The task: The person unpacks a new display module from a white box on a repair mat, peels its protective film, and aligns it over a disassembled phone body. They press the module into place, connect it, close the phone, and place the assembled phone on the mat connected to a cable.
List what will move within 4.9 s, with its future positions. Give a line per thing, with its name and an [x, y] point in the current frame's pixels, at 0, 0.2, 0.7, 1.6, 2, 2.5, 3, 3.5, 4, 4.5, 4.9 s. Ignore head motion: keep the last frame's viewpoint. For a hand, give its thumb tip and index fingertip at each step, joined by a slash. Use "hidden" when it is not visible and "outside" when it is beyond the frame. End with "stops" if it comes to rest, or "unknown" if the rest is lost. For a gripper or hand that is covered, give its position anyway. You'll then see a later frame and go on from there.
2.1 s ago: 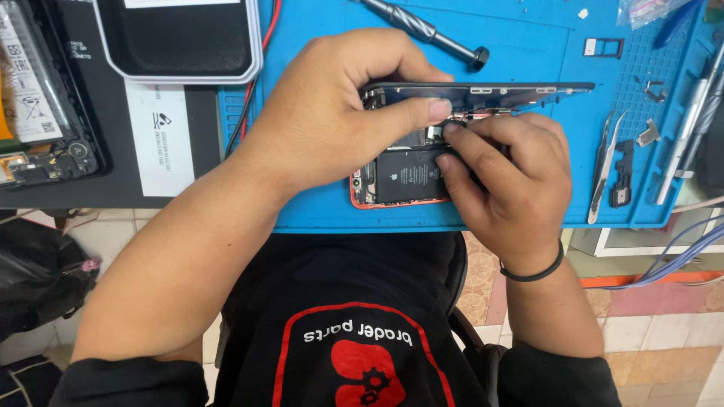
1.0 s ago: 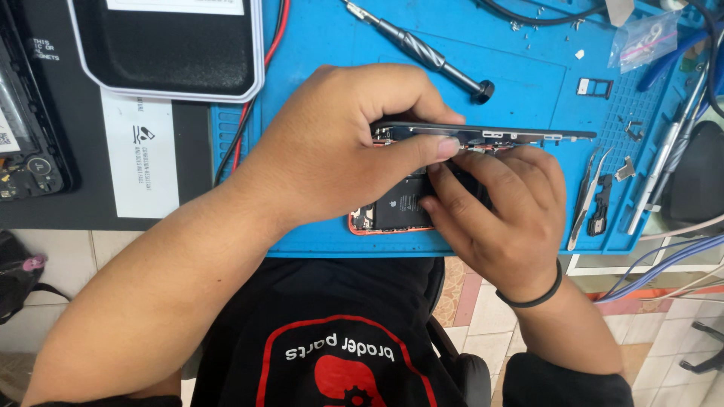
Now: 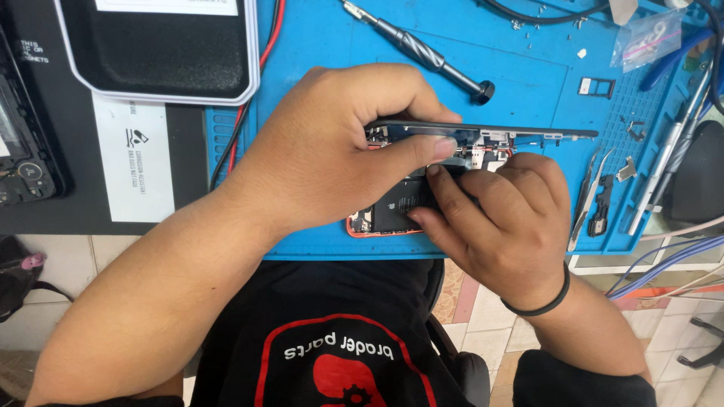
right hand: [416, 207]/[432, 168] [415, 211]/[433, 171] [410, 218]/[437, 169] [434, 202]/[452, 168] [440, 197]/[441, 174] [439, 200]/[437, 172] [427, 198]/[436, 170] [421, 199]/[436, 171] [399, 216]/[439, 175] [412, 199]/[444, 160] [413, 198]/[439, 158]

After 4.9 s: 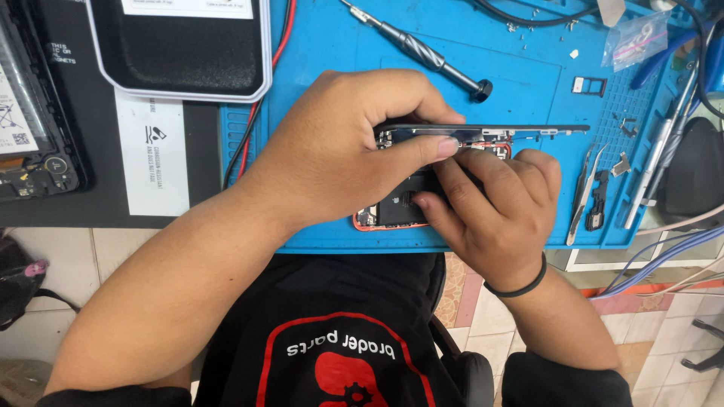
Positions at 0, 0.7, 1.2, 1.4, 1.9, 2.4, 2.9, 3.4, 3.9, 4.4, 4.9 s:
right hand: [415, 194]/[439, 154] [427, 198]/[447, 160] [418, 203]/[442, 161] [419, 202]/[440, 163] [426, 207]/[441, 162] [415, 220]/[443, 157] [411, 210]/[441, 160] [416, 201]/[439, 162] [417, 195]/[438, 156] [425, 197]/[445, 159] [414, 197]/[441, 161]

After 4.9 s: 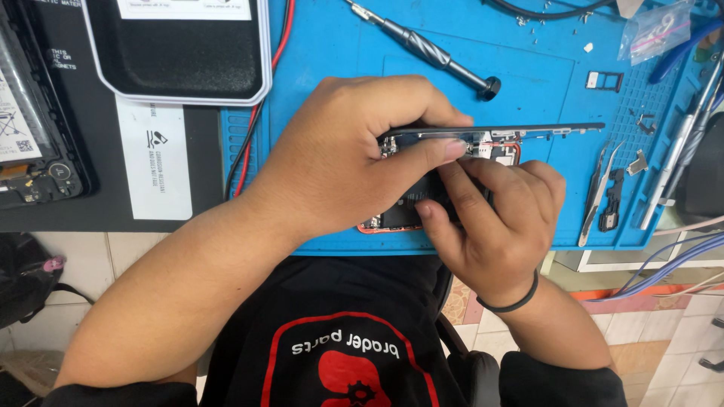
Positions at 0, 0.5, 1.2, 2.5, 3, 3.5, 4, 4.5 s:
black phone display module: [491, 131] [492, 132] [491, 129] [479, 118] stops
left hand: [459, 148]/[463, 124] [460, 149]/[463, 129] [460, 144]/[466, 121] [428, 139]/[438, 104] [426, 135]/[436, 101] [430, 136]/[444, 102] [429, 137]/[442, 104] [426, 136]/[435, 109]
right hand: [420, 197]/[447, 161] [412, 196]/[450, 151] [382, 231]/[446, 160] [392, 207]/[437, 159] [400, 195]/[435, 160] [398, 219]/[435, 169] [388, 204]/[424, 163] [379, 199]/[425, 154]

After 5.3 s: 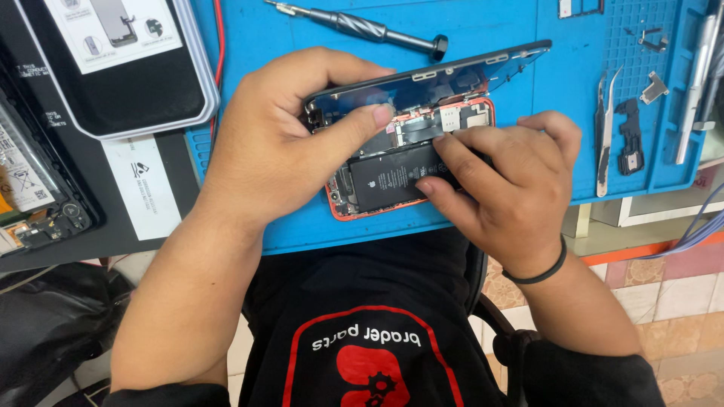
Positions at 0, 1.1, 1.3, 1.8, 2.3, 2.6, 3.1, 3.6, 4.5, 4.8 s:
black phone display module: [429, 86] [437, 83] [436, 82] [438, 82] [435, 85] [433, 94] [416, 149] [410, 152] [414, 165] [412, 164]
left hand: [384, 116]/[389, 81] [391, 117]/[393, 81] [392, 117]/[393, 80] [392, 114]/[397, 78] [391, 119]/[396, 84] [381, 128]/[385, 95] [374, 214]/[380, 160] [372, 225]/[413, 160] [360, 223]/[262, 110] [360, 219]/[243, 109]
right hand: [420, 177]/[441, 143] [421, 192]/[450, 147] [420, 192]/[447, 146] [420, 202]/[448, 142] [476, 154]/[498, 124] [528, 96]/[556, 54] [499, 155]/[509, 143] [475, 184]/[491, 158] [404, 219]/[344, 126] [401, 215]/[341, 124]

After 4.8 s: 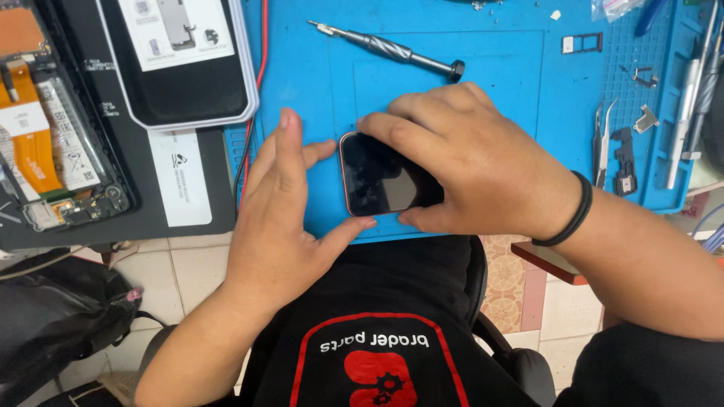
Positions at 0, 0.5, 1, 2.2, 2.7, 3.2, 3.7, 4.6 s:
black phone display module: [425, 172] [416, 170] [415, 166] [421, 158] stops
coral phone body: [424, 175] [414, 173] [412, 169] [420, 162] stops
left hand: [372, 222]/[283, 110] [364, 222]/[282, 118] [360, 215]/[287, 121] [365, 209]/[312, 123] stops
right hand: [411, 220]/[364, 131] [404, 217]/[358, 143] [398, 210]/[358, 133] [405, 212]/[364, 123] stops

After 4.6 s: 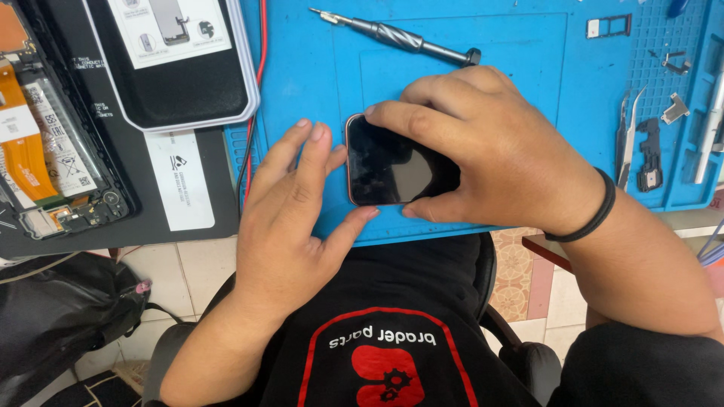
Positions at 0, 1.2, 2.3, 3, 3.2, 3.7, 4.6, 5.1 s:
coral phone body: [432, 162] [432, 156] [432, 156] [430, 150] [431, 153] [429, 155] [440, 158] [446, 159]
white charging cable: hidden hidden [699, 156] outside outside [701, 134] [708, 171] [701, 169]
left hand: [371, 210]/[322, 125] [371, 209]/[319, 123] [324, 211]/[295, 87] [411, 202]/[503, 52] [413, 199]/[510, 42] [410, 203]/[502, 47] [416, 201]/[521, 53] [422, 201]/[527, 55]
right hand: [417, 215]/[372, 121] [480, 221]/[495, 78] [648, 185]/[658, 171] [601, 231]/[628, 220] [545, 171]/[546, 153] [528, 176]/[524, 167] [518, 167]/[519, 147] [517, 165]/[520, 148]

